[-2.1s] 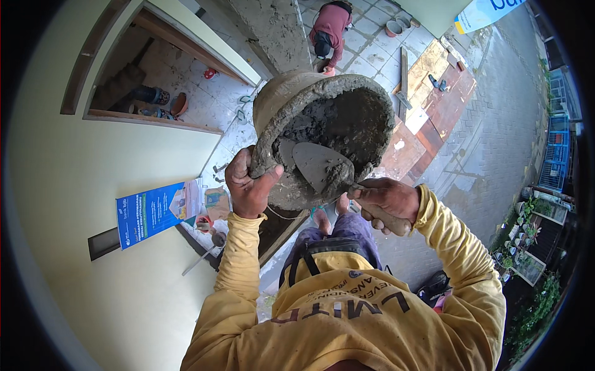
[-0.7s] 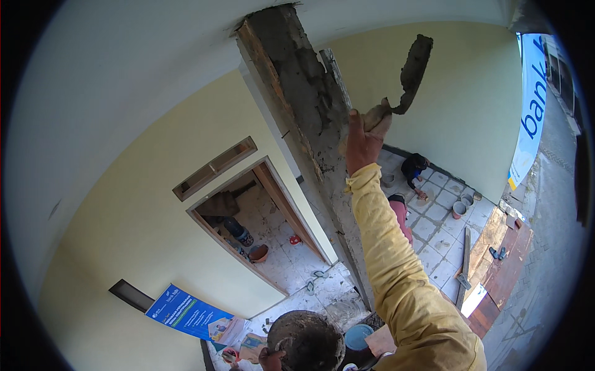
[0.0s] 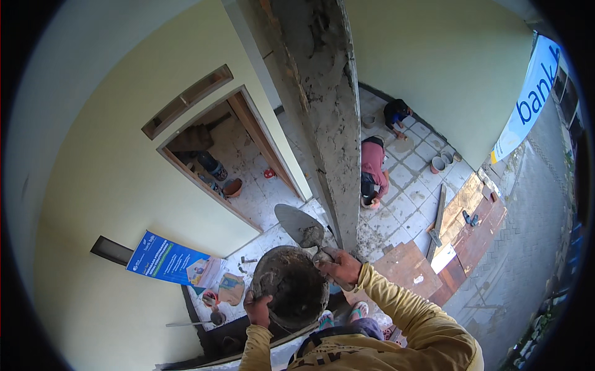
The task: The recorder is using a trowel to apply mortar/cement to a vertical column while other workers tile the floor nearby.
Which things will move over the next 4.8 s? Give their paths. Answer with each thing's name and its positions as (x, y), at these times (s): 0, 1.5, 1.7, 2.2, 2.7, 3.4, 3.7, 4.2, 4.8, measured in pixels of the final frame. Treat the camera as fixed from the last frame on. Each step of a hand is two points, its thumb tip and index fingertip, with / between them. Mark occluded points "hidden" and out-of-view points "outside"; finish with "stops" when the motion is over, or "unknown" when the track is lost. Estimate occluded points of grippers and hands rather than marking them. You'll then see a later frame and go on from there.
mortar-caked bucket: (289, 288) (341, 248) (345, 251) (340, 250) (338, 244) (283, 277) (280, 284) (285, 282) (338, 260)
wooden-handled trowel: (309, 237) (353, 278) (342, 276) (361, 274) (339, 263) (442, 18) outside (290, 220) (338, 281)
left hand: (268, 297)/(262, 288) (319, 274)/(306, 274) (320, 273)/(312, 269) (313, 269)/(304, 267) (304, 260)/(299, 252) (262, 290)/(257, 291) (254, 302)/(249, 302) (262, 290)/(258, 288) (327, 277)/(318, 273)
right hand: (317, 265)/(316, 262) (351, 280)/(353, 287) (342, 283)/(344, 291) (357, 291)/(363, 297) (350, 278)/(342, 280) (375, 17)/(399, 16) outside (308, 250)/(308, 249) (336, 291)/(336, 291)

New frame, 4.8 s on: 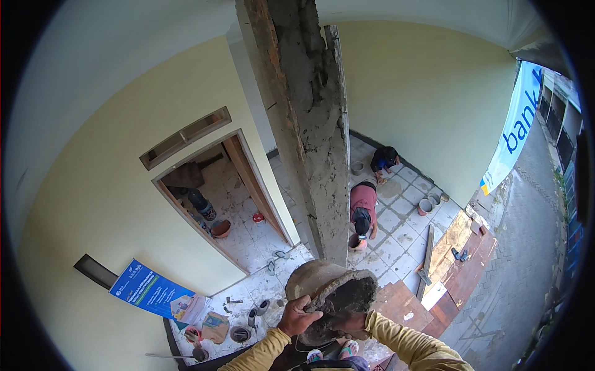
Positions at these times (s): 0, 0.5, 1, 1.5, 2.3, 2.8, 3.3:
mortar-caked bucket: (332, 297) (327, 271) (331, 277) (339, 279) (340, 278) (353, 269) (355, 273)
wooden-handled trowel: (331, 318) (335, 284) (342, 308) (341, 284) (356, 289) (342, 286) (349, 301)
left hand: (321, 312)/(313, 308) (302, 285)/(299, 276) (318, 298)/(306, 299) (315, 289)/(311, 282) (333, 296)/(319, 296) (319, 287)/(312, 284) (327, 288)/(319, 286)
right hand: (329, 327)/(329, 328) (343, 311)/(348, 304) (338, 314)/(337, 318) (354, 302)/(360, 296) (355, 310)/(354, 305) (346, 300)/(343, 304) (356, 302)/(349, 311)

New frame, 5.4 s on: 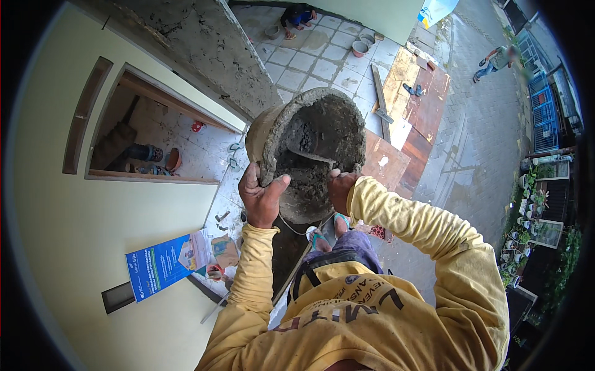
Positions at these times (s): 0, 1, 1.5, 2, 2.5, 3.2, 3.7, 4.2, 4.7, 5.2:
mortar-caked bucket: (307, 151) (295, 136) (285, 145) (294, 145) (291, 146) (293, 154) (292, 170) (248, 194) (259, 215) (263, 230)
wooden-handled trowel: (321, 160) (314, 154) (314, 165) (318, 197) (300, 167) (323, 188) (293, 192) (256, 154) (220, 79) outside
left hand: (281, 179)/(273, 167) (262, 176)/(250, 171) (264, 174)/(255, 171) (297, 188)/(277, 196) (266, 182)/(255, 173) (281, 196)/(261, 202) (264, 196)/(257, 190) (234, 214)/(227, 213) (240, 233)/(235, 231) (246, 253)/(239, 250)
right hand: (342, 198)/(347, 189) (328, 197)/(330, 181) (322, 209)/(328, 195) (317, 190)/(317, 203) (313, 196)/(313, 191) (326, 199)/(326, 209) (307, 211)/(303, 215) (269, 185)/(259, 178) (217, 116)/(213, 104) outside

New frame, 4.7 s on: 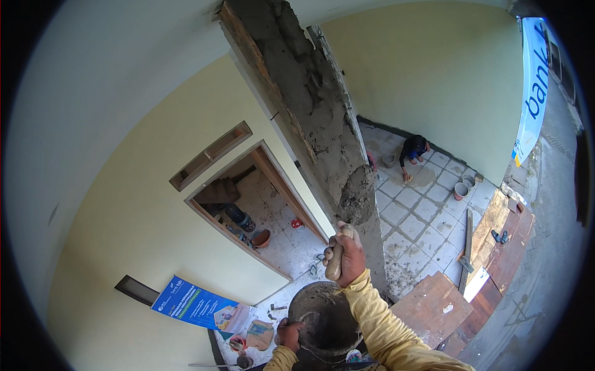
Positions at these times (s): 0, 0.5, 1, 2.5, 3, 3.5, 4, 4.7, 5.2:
mortar-caked bucket: (324, 318) (319, 331) (319, 335) (312, 341) (320, 336) (311, 339) (315, 343) (307, 350) (311, 348)
wooden-handled trowel: (351, 211) (417, 139) (281, 148) (239, 50) (295, 57) (235, 44) (295, 127) (326, 133) (305, 125)
left hand: (301, 324)/(298, 320) (294, 340)/(289, 335) (296, 343)/(290, 335) (292, 349)/(289, 343) (297, 346)/(295, 344) (290, 350)/(286, 343) (295, 347)/(292, 342) (285, 357)/(281, 352) (288, 356)/(284, 350)
right hand: (340, 237)/(340, 226) (350, 130)/(374, 131) (290, 177)/(296, 158) (245, 51)/(240, 65) (291, 63)/(281, 75) (241, 47)/(235, 63) (303, 142)/(296, 153) (329, 138)/(315, 142) (308, 131)/(295, 141)

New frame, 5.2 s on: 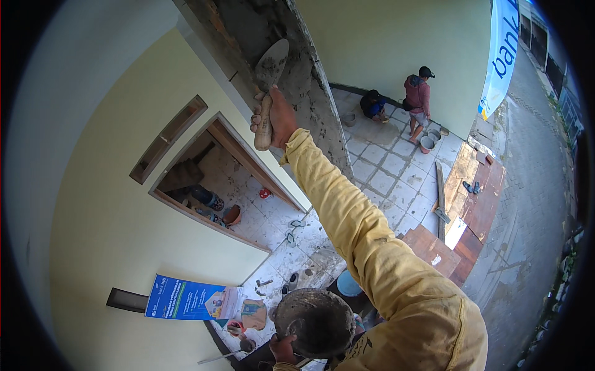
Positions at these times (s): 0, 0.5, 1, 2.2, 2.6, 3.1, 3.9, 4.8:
mortar-caked bucket: (314, 323) (318, 321) (321, 317) (318, 322) (318, 323) (320, 320) (326, 272) (356, 264)
wooden-handled trowel: (270, 80) (253, 91) (301, 150) (291, 142) (282, 133) (268, 135) (366, 264) (356, 283)
left hand: (294, 336)/(288, 331) (298, 333)/(292, 329) (300, 330)/(295, 327) (298, 337)/(292, 331) (298, 337)/(293, 331) (300, 333)/(295, 327) (306, 288)/(302, 280) (338, 273)/(328, 270)
right hand: (274, 86)/(259, 99) (262, 104)/(255, 121) (303, 162)/(296, 174) (291, 143)/(278, 148) (286, 132)/(272, 137) (272, 138)/(258, 150) (374, 289)/(375, 286) (362, 298)/(357, 294)

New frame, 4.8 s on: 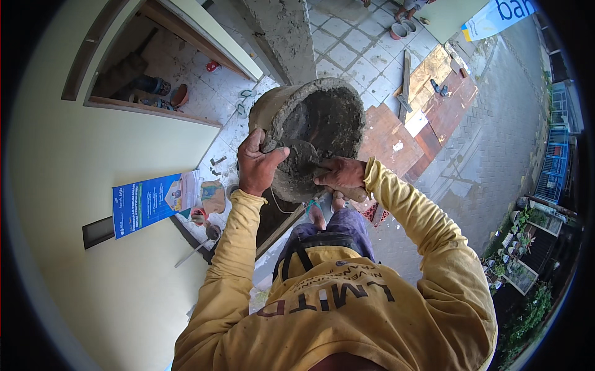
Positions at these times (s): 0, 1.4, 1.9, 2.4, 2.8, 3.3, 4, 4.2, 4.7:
mortar-caked bucket: (309, 136) (301, 130) (308, 139) (306, 132) (314, 135) (276, 136) (250, 198) (256, 195) (261, 206)
wooden-handled trowel: (310, 161) (326, 153) (316, 178) (323, 132) (307, 165) (287, 135) outside outside outside
left hand: (285, 148)/(272, 144) (289, 146)/(277, 149) (289, 150)/(275, 154) (283, 152)/(276, 150) (297, 154)/(289, 151) (249, 158)/(241, 152) (230, 219)/(218, 211) (236, 218)/(224, 209) (242, 228)/(228, 216)
right hand: (317, 180)/(311, 175) (337, 156)/(344, 153) (319, 188)/(320, 184) (330, 166)/(334, 160) (320, 188)/(315, 180) (293, 158)/(285, 154) (215, 2)/outside (213, 21)/(229, 13) outside

